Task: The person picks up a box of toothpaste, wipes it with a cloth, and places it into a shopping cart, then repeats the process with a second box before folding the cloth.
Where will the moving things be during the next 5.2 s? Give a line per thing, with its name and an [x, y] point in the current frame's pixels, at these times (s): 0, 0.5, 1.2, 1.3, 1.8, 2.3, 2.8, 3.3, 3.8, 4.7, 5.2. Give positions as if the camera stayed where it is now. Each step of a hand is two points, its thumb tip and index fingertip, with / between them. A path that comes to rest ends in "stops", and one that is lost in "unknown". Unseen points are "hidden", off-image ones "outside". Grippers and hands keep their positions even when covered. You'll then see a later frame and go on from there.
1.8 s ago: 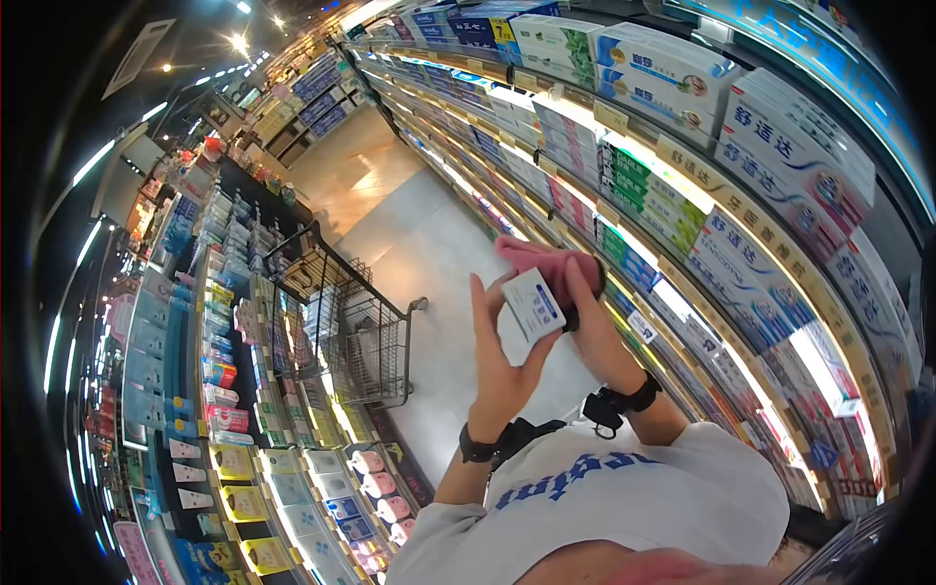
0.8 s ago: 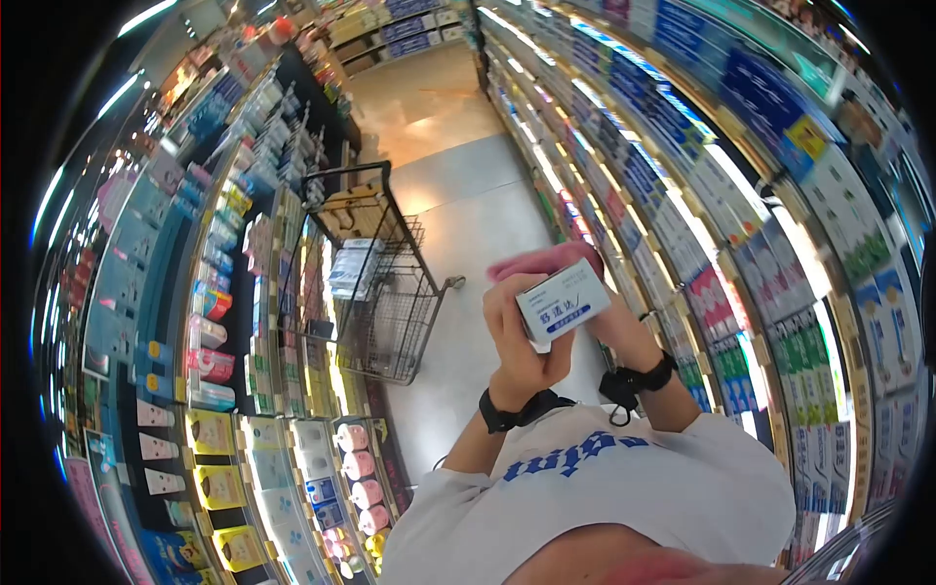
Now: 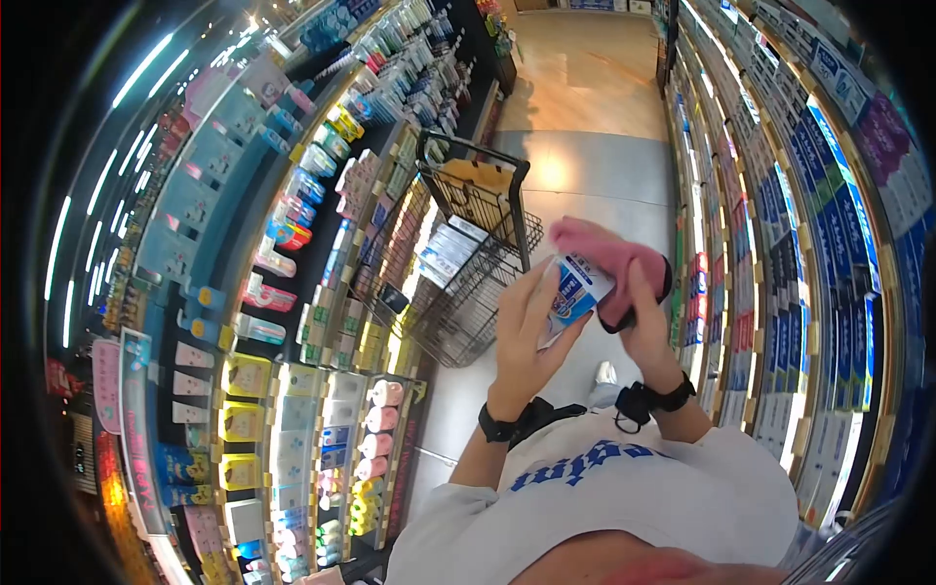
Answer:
pink cloth with black trim: [617, 263] [554, 175] [366, 274] [362, 271] [433, 237] [421, 238] [388, 367] outside outside outside hidden
white and blue Sensodyne toothpaste box: [573, 295] [528, 190] [356, 299] [352, 295] [437, 246] [424, 250] hidden hidden hidden hidden hidden
left hand: [576, 313]/[551, 269] [533, 215]/[501, 182] [330, 297]/[325, 304] [329, 304]/[322, 315] [332, 275]/[316, 291] [342, 312]/[326, 331] [415, 493]/[402, 501] outside outside unknown
right hand: [620, 265]/[588, 235] [550, 170]/[519, 183] [351, 283]/[362, 304] [347, 278]/[362, 300] [442, 242]/[442, 237] [424, 241]/[429, 240] [370, 358]/[369, 358] outside outside unknown

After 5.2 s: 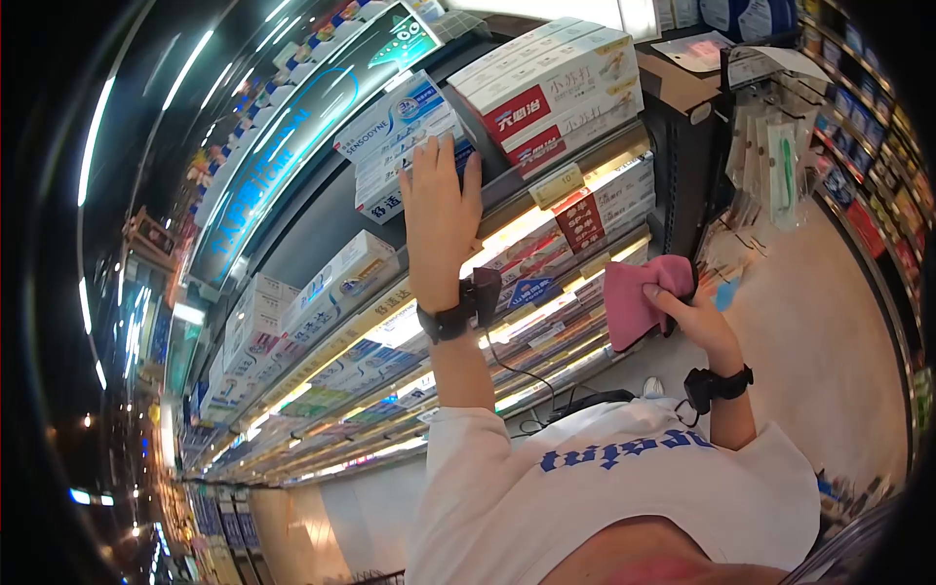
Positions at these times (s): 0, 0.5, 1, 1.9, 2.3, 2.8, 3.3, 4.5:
pink cloth with black trim: [642, 297] [666, 263] [642, 241] [409, 578] [337, 578] [296, 512] [278, 540] [255, 552]
white and blue Sensodyne toothpaste box: [402, 187] [433, 168] [418, 289] outside [362, 575] [303, 532] [296, 554] [267, 564]
left hand: [474, 161]/[448, 140] [464, 163]/[446, 123] [386, 252]/[314, 264] outside [358, 579]/outside [291, 535]/[270, 540] [285, 548]/[271, 561] [264, 563]/[250, 573]
right hand: [650, 291]/[642, 278] [675, 252]/[663, 245] [654, 243]/[641, 232] [396, 584]/[402, 578] [335, 581]/[332, 581] [294, 521]/[299, 525] [282, 546]/[280, 549] [253, 551]/[259, 560]

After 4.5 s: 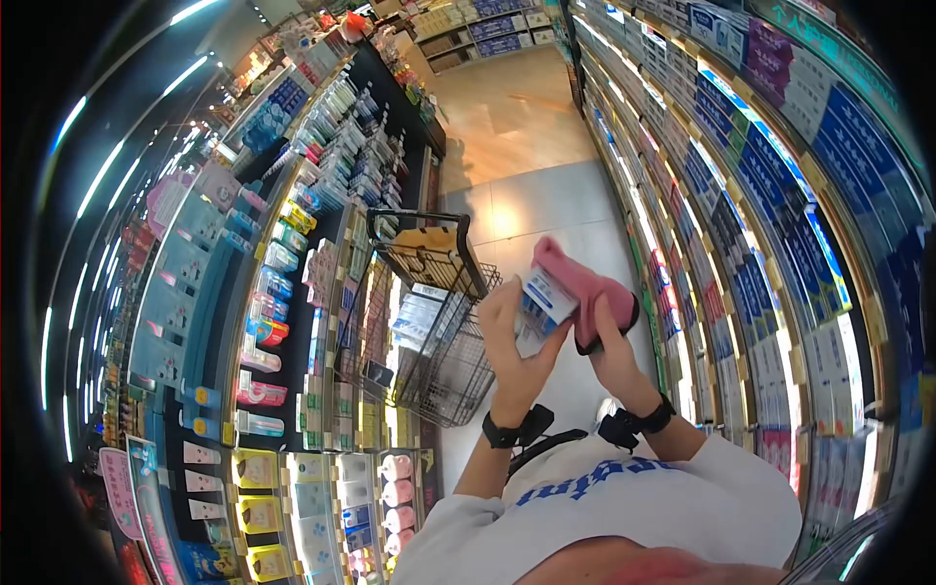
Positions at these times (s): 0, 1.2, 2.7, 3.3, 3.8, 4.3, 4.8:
pink cloth with black trim: [591, 292] [363, 262] [399, 433] outside outside outside hidden
white and blue Sensodyne toothpaste box: [546, 301] [363, 284] hidden hidden hidden hidden hidden
left hand: [558, 321]/[506, 279] [335, 273]/[350, 271] [510, 567]/[511, 576] outside unknown
right hand: [597, 294]/[560, 285] [356, 277]/[359, 287] [395, 429]/[390, 430] outside outside outside unknown

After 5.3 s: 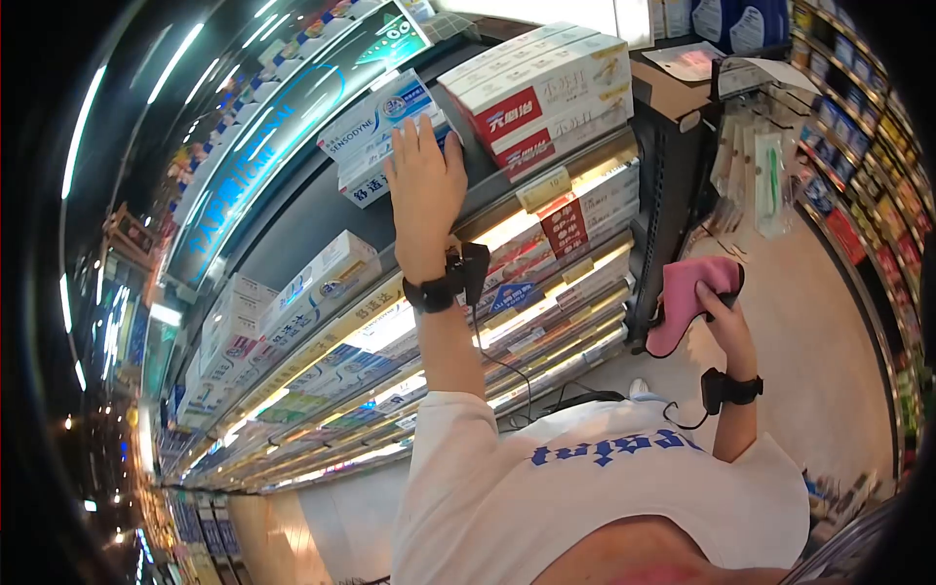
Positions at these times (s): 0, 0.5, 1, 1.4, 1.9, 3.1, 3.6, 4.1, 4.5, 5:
pink cloth with black trim: [692, 298] [690, 253] [629, 260] [463, 351] [487, 351] [474, 558] outside outside [336, 577] [306, 571]
white and blue Sensodyne toothpaste box: [390, 173] [393, 171] [377, 265] [422, 320] [432, 363] [461, 565] outside outside outside outside
left hand: [454, 141]/[424, 123] [442, 169]/[436, 124] [359, 249]/[256, 276] [425, 330]/[347, 312] [418, 346]/[359, 345] outside outside outside outside outside
right hand: [699, 287]/[690, 271] [699, 237]/[685, 229] [639, 237]/[631, 228] [444, 371]/[429, 302] [476, 365]/[457, 345] [484, 575]/[460, 556] outside outside [323, 582]/[333, 584] [294, 561]/[306, 571]

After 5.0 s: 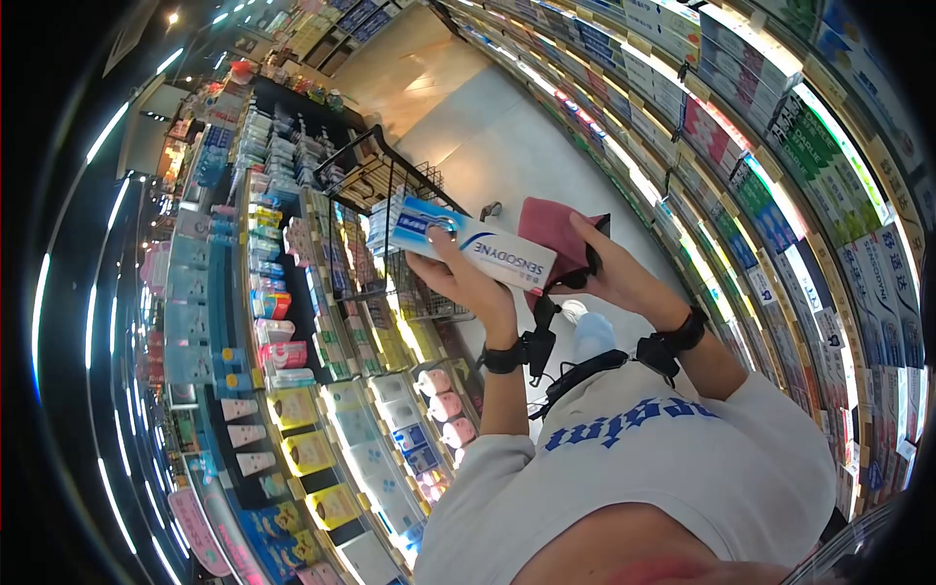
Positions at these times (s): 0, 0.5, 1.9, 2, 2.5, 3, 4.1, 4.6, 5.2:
pink cloth with black trim: [556, 238] [436, 161] [339, 94] [324, 108] [312, 189] [345, 209] [376, 262] [468, 299] [456, 466]
white and blue Sensodyne toothpaste box: [465, 246] [370, 168] [333, 108] [327, 124] [315, 204] [350, 214] hidden hidden hidden
left hand: [436, 233]/[423, 223] [387, 165]/[342, 171] [337, 115]/[321, 114] [330, 126]/[315, 127] [310, 214]/[313, 221] [319, 235]/[321, 250] [397, 246]/[402, 271] [475, 294]/[488, 304] [485, 482]/[497, 490]
right hand: [576, 216]/[543, 227] [416, 157]/[416, 168] [339, 98]/[336, 103] [324, 112]/[321, 115] [310, 195]/[315, 203] [351, 211]/[358, 210] [357, 259]/[379, 253] [428, 321]/[437, 343] [449, 461]/[459, 483]

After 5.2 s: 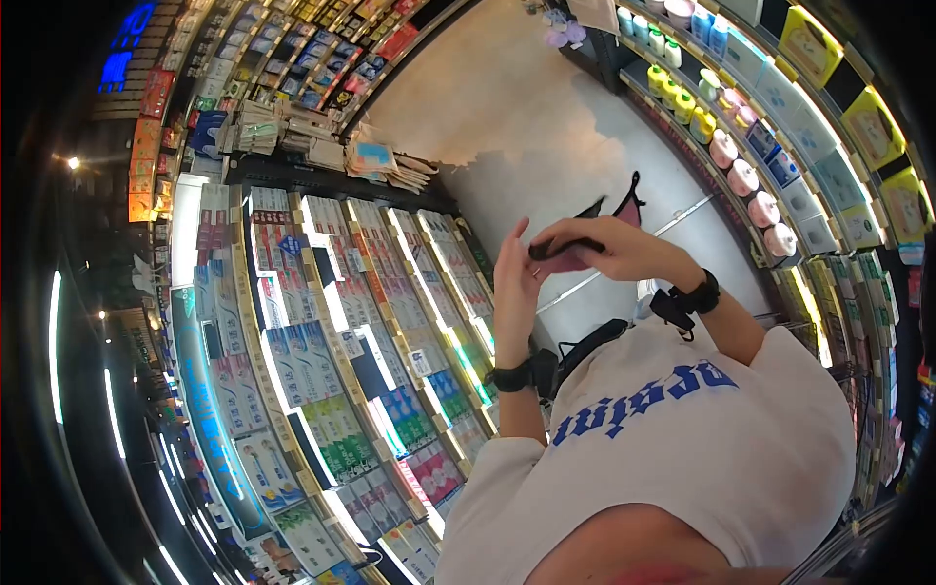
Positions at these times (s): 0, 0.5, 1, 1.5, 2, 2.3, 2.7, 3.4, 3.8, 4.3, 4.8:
pink cloth with black trim: [578, 246] [500, 160] [394, 141] [361, 114] [320, 134] [304, 167] [290, 193] [266, 185] stops
white and blue Sensodyne toothpaste box: hidden hidden [213, 279] [213, 279] [213, 279] [213, 279] [213, 279] [213, 279] [213, 279] [215, 281] [190, 270]
left hand: [523, 244]/[531, 222] [480, 162]/[484, 155] [383, 138]/[377, 127] [355, 145]/[374, 144] [326, 144]/[327, 144] [301, 176]/[299, 173] [262, 210]/[263, 208] [207, 246]/[200, 256] [217, 257]/[206, 261] [220, 258]/[207, 260] [193, 253]/[176, 260]
right hand: [581, 255]/[543, 240] [505, 161]/[503, 150] [394, 121]/[391, 110] [356, 111]/[367, 112] [315, 124]/[313, 128] [295, 161]/[304, 172] [284, 188]/[291, 194] [261, 183]/[266, 192] stops

